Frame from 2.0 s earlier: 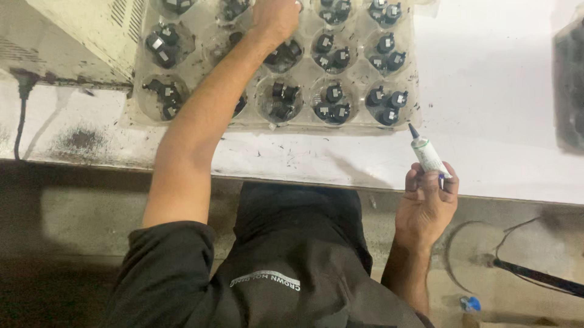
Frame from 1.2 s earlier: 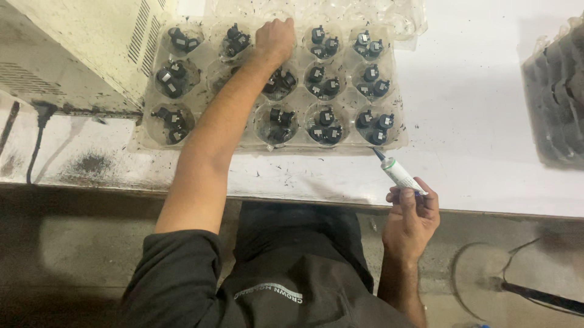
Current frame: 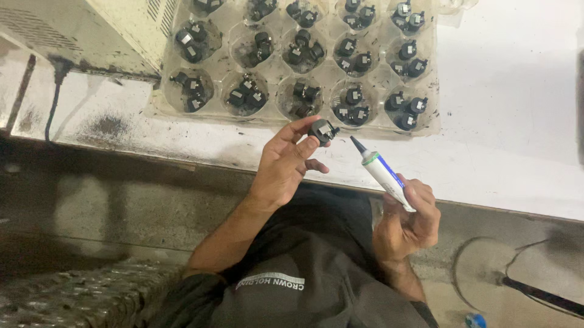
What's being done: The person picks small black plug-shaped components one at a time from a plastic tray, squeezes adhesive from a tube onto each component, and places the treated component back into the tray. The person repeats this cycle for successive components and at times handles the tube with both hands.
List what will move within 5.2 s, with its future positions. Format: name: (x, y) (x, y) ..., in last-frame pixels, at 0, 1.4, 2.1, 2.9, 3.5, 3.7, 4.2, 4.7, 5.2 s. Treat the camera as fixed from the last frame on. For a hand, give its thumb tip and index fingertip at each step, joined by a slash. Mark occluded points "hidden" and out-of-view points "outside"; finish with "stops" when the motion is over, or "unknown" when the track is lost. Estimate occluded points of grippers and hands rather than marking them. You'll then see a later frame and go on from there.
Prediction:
white adhesive tube: (383, 175) (363, 183) (362, 184) (389, 179) (369, 185) (367, 185) stops
black plug-shaped component: (322, 131) (321, 139) (326, 150) (322, 153) (326, 158) stops
left hand: (311, 143)/(317, 120) (314, 153)/(320, 127) (316, 155)/(325, 141) (313, 154)/(320, 145) (321, 161)/(322, 155) stops
right hand: (390, 193)/(407, 189) (369, 197)/(383, 198) (368, 199)/(383, 200) (398, 199)/(413, 192) (374, 200)/(387, 200) stops

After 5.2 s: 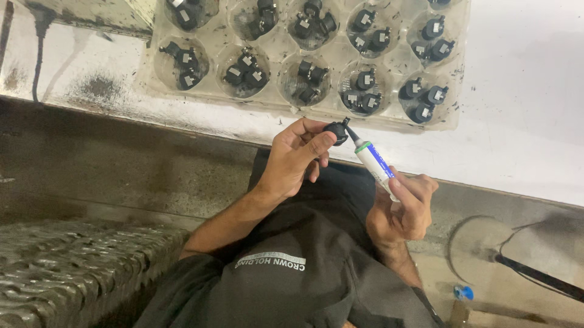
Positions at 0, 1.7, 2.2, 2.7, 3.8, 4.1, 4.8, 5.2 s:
white adhesive tube: (373, 162) (393, 155) (409, 154) (413, 157) (389, 140) (388, 138) (382, 152) (363, 155)
black plug-shaped component: (335, 133) hidden hidden hidden outside outside hidden hidden
small translucent nozzle cap: (106, 37) (106, 37) (106, 37) (106, 37) (106, 37) (106, 41) (287, 92) (322, 107)
right hand: (379, 178)/(394, 180) (400, 176)/(411, 170) (414, 173)/(427, 169) (421, 175)/(434, 170) (403, 157)/(413, 144) (403, 156)/(413, 143) (392, 171)/(409, 164) (370, 172)/(385, 169)

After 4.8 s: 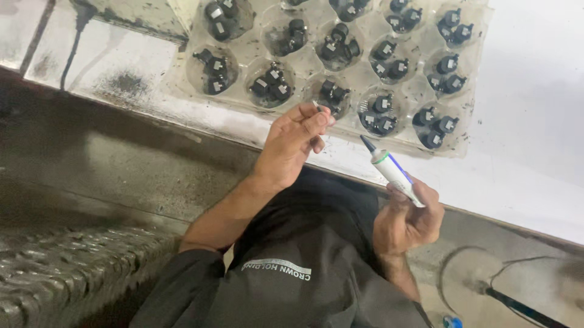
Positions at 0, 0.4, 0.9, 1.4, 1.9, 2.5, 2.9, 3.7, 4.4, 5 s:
white adhesive tube: (393, 172) (376, 174) (374, 161) (358, 149) (359, 159) (350, 126) (353, 130) (354, 141) (356, 144) (366, 144)
small translucent nozzle cap: (318, 107) (348, 124) (347, 123) (331, 122) (339, 141) (334, 80) (343, 97) (357, 108) (361, 118) (385, 119)
left hand: (318, 120)/(321, 114) (342, 136)/(351, 134) (348, 136)/(358, 130) (361, 164)/(362, 137) (362, 173)/(362, 148) (354, 139)/(358, 121) (358, 147)/(359, 128) (364, 159)/(357, 141) (365, 163)/(359, 146) (362, 167)/(358, 151)
right hand: (401, 192)/(418, 186) (380, 190)/(396, 189) (381, 178)/(393, 166) (371, 165)/(375, 149) (372, 173)/(369, 156) (360, 158)/(354, 157) (363, 152)/(356, 149) (353, 164)/(351, 160) (358, 165)/(354, 161) (363, 162)/(362, 156)

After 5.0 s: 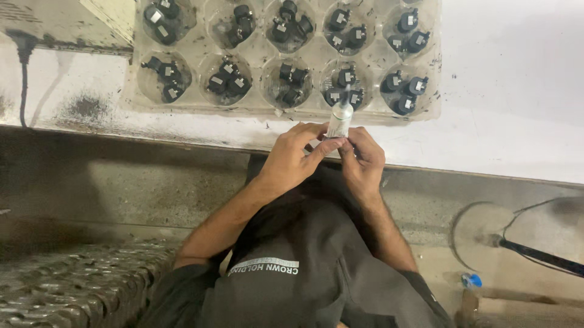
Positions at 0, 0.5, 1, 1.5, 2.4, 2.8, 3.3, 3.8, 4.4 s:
white adhesive tube: (339, 121) (344, 123) (346, 122) (344, 117) (323, 111) (320, 119) (319, 128) (314, 141) (342, 125)
small translucent nozzle cap: (347, 93) (359, 86) (363, 75) (354, 72) (328, 63) (318, 83) (314, 95) (314, 119) (350, 85)
left hand: (338, 146)/(332, 129) (330, 148)/(325, 145) (334, 150)/(323, 152) (335, 148)/(326, 141) (322, 137)/(320, 137) (321, 140)/(318, 136) (321, 149)/(313, 150) (313, 156)/(304, 155) (336, 152)/(325, 150)
right hand: (341, 140)/(339, 134) (339, 145)/(335, 139) (343, 147)/(339, 144) (345, 139)/(342, 137) (329, 145)/(331, 136) (332, 145)/(333, 136) (330, 152)/(330, 143) (325, 159)/(326, 151) (346, 147)/(344, 146)

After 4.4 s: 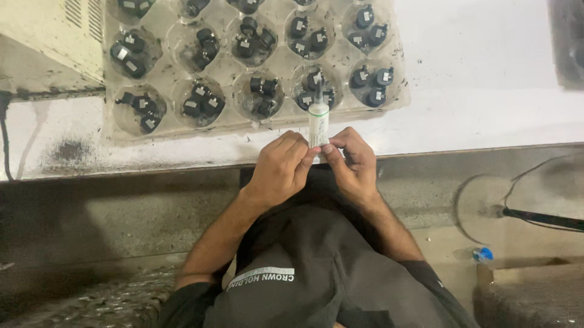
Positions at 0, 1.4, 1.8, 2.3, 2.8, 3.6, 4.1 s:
white adhesive tube: (318, 126) (294, 114) (294, 114) (306, 122) (313, 126) (299, 121) (301, 130)
small translucent nozzle cap: (318, 87) (276, 69) (251, 83) (264, 107) (297, 114) (276, 81) (290, 95)
left hand: (316, 153)/(306, 153) (302, 121)/(296, 105) (297, 123)/(290, 100) (309, 136)/(301, 110) (318, 142)/(314, 116) (305, 125)/(303, 119) (311, 139)/(300, 131)
right hand: (326, 147)/(325, 145) (322, 156)/(301, 147) (325, 140)/(327, 116) (328, 137)/(329, 124) (324, 138)/(328, 135) (328, 157)/(311, 152) (320, 173)/(315, 156)

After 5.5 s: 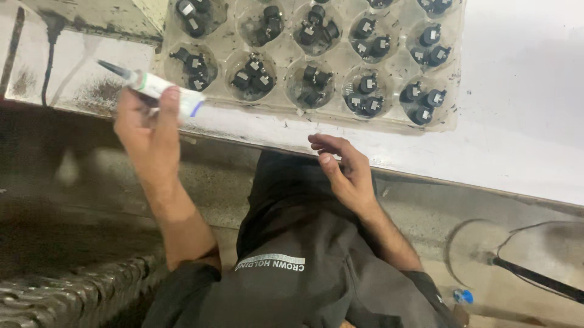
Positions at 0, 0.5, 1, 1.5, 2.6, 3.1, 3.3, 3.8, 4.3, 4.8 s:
white adhesive tube: (162, 91) (315, 125) (321, 125) (319, 136) (339, 125) (384, 122) (395, 123) (409, 133) (417, 135) (411, 154)
small translucent nozzle cap: (109, 67) (276, 109) (287, 100) (282, 118) (120, 81) (124, 73) (126, 69) stops
left hand: (176, 96)/(169, 89) (322, 139)/(320, 122) (328, 141)/(325, 119) (290, 126)/(307, 110) (126, 69)/(118, 69) (169, 11)/(160, 1) unknown
right hand: (322, 156)/(318, 135) (336, 142)/(334, 129) (331, 145)/(328, 119) (334, 149)/(323, 131) (351, 140)/(346, 122) (393, 140)/(393, 119) (404, 139)/(404, 120) (420, 150)/(419, 131) (426, 152)/(426, 133) (415, 174)/(436, 155)

